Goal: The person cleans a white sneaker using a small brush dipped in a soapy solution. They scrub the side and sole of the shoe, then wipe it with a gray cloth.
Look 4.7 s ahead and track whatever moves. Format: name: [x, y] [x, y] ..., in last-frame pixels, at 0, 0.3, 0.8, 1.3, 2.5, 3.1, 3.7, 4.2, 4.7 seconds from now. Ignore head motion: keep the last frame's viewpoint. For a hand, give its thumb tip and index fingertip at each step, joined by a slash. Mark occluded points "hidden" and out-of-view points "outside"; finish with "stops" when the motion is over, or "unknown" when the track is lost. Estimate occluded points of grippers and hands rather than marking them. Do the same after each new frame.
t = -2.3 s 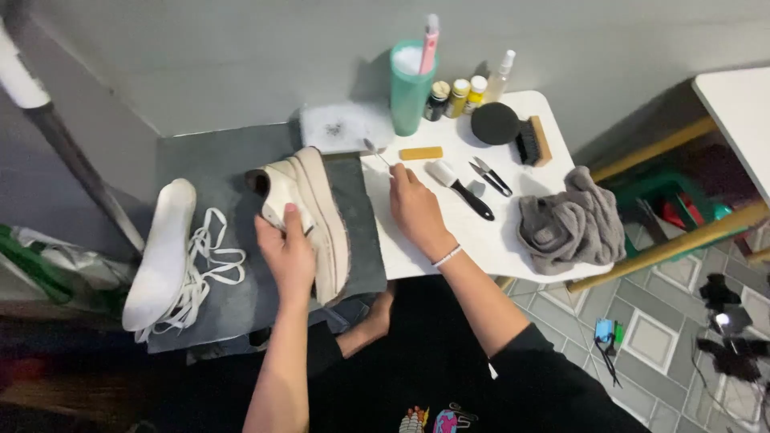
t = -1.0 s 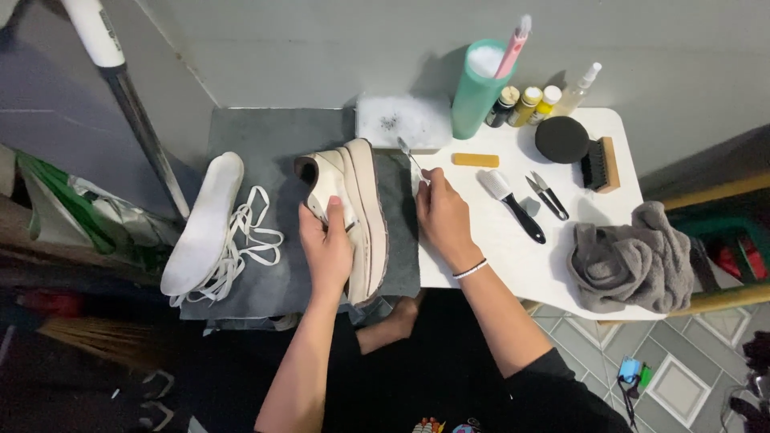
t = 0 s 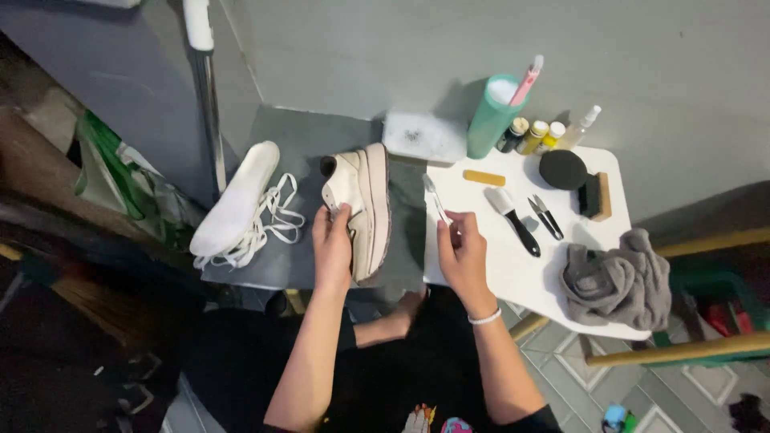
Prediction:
small clear toothbrush: [440, 206] [435, 231] [430, 236] [419, 202] [410, 196] [435, 162] [410, 213] [387, 168] [398, 205]
left hand: [350, 197]/[328, 198] [341, 198]/[330, 192] [345, 182]/[331, 190] [352, 187]/[341, 195] [350, 196]/[332, 205] [352, 202]/[345, 196] stops
right hand: [443, 222]/[444, 216] [441, 248]/[440, 244] [439, 252]/[436, 250] [429, 213]/[426, 212] [427, 206]/[433, 211] [447, 175]/[445, 173] [428, 226]/[423, 225] [401, 175]/[403, 182] [416, 215]/[421, 219]

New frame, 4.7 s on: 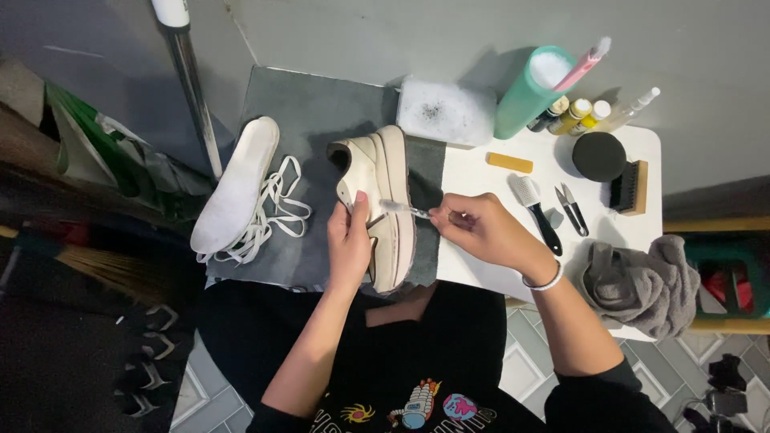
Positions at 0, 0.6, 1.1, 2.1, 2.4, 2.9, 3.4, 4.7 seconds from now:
small clear toothbrush: [416, 212] [420, 214] [428, 199] [422, 303] [431, 280] [420, 297] [422, 284] [426, 261]
right hand: [437, 224]/[442, 230] [448, 225]/[449, 228] [447, 212]/[448, 213] [441, 312]/[449, 325] [449, 291]/[459, 305] [440, 304]/[453, 317] [439, 293]/[444, 302] [443, 276]/[452, 280]

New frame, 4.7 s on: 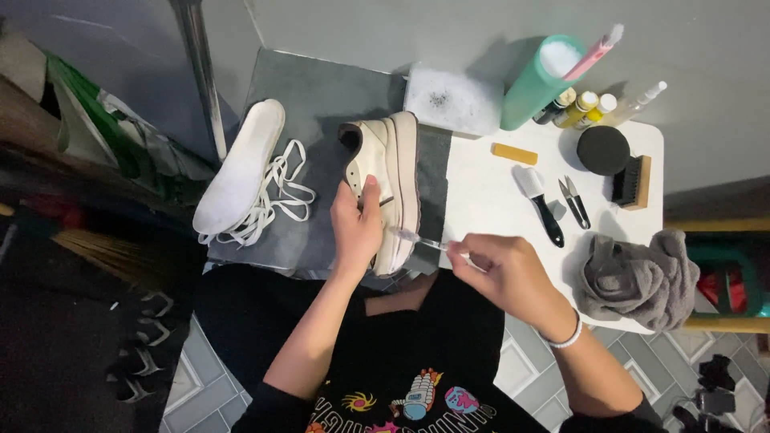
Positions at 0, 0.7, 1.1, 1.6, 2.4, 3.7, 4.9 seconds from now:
small clear toothbrush: [434, 244] [427, 258] [426, 264] [433, 243] [480, 185] [480, 119] [438, 219]
right hand: [451, 260]/[461, 264] [447, 269]/[454, 277] [444, 271]/[454, 282] [453, 256]/[462, 265] [494, 199]/[498, 201] [480, 145]/[484, 129] [462, 231]/[466, 237]

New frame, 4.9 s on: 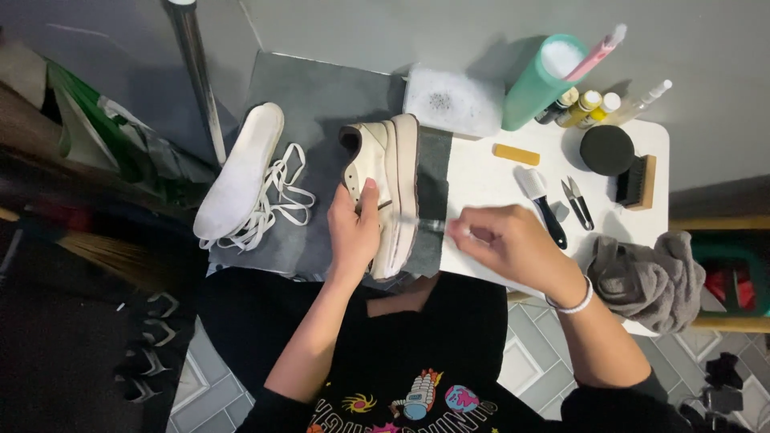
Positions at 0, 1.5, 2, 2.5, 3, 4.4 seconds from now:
small clear toothbrush: [437, 225] [434, 227] [432, 235] [430, 242] [432, 238] [426, 253]
right hand: [460, 236]/[465, 243] [455, 239]/[460, 244] [455, 247]/[465, 252] [453, 251]/[463, 258] [453, 246]/[460, 247] [452, 254]/[458, 259]

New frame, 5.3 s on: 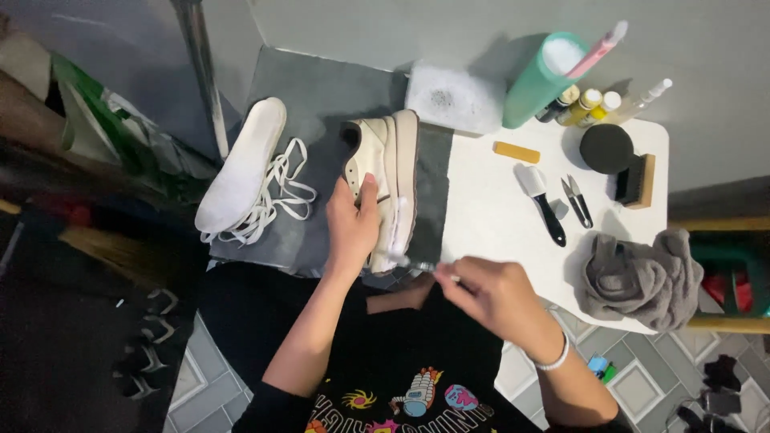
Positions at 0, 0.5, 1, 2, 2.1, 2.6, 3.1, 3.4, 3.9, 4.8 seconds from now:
small clear toothbrush: [425, 267] [428, 268] [440, 255] [429, 220] [435, 235] [437, 237] [430, 219] [433, 235] [426, 226] [427, 217]
left hand: [370, 182]/[357, 165] [371, 187]/[357, 171] [381, 188]/[380, 194] [388, 189]/[380, 176] [390, 188]/[382, 176] [387, 190]/[381, 175] [387, 190]/[383, 180] [387, 189]/[378, 175] [380, 189]/[373, 171] [382, 189]/[370, 171]
right hand: [441, 279]/[446, 283] [451, 273]/[459, 284] [458, 277]/[463, 281] [439, 234]/[438, 240] [448, 253]/[444, 260] [451, 256]/[446, 260] [444, 237]/[445, 242] [444, 255]/[443, 256] [439, 241]/[436, 246] [439, 236]/[438, 235]

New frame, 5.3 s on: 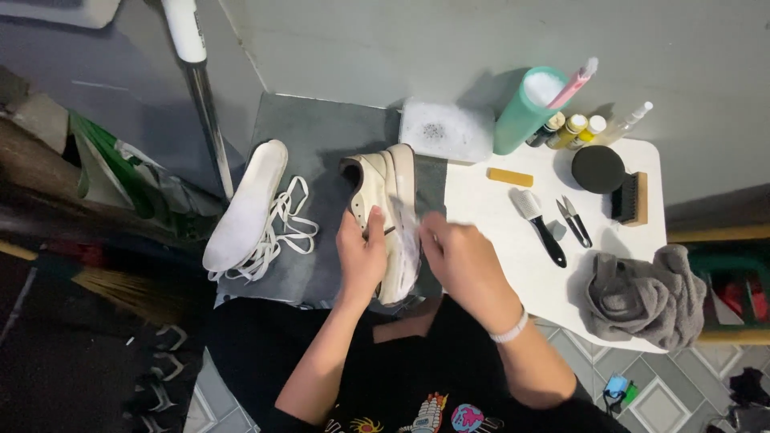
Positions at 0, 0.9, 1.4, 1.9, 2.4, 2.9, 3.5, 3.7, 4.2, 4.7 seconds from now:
small clear toothbrush: [413, 216] [409, 186] [414, 193] [414, 180] [416, 187] [415, 177] [426, 232] [431, 250] [430, 293] [448, 244]
right hand: [426, 232]/[426, 239] [427, 195]/[434, 204] [423, 199]/[427, 204] [429, 191]/[432, 194] [431, 193]/[433, 197] [435, 186]/[437, 193] [446, 242]/[454, 253] [455, 256]/[453, 266] [454, 305]/[455, 315] [468, 258]/[464, 255]

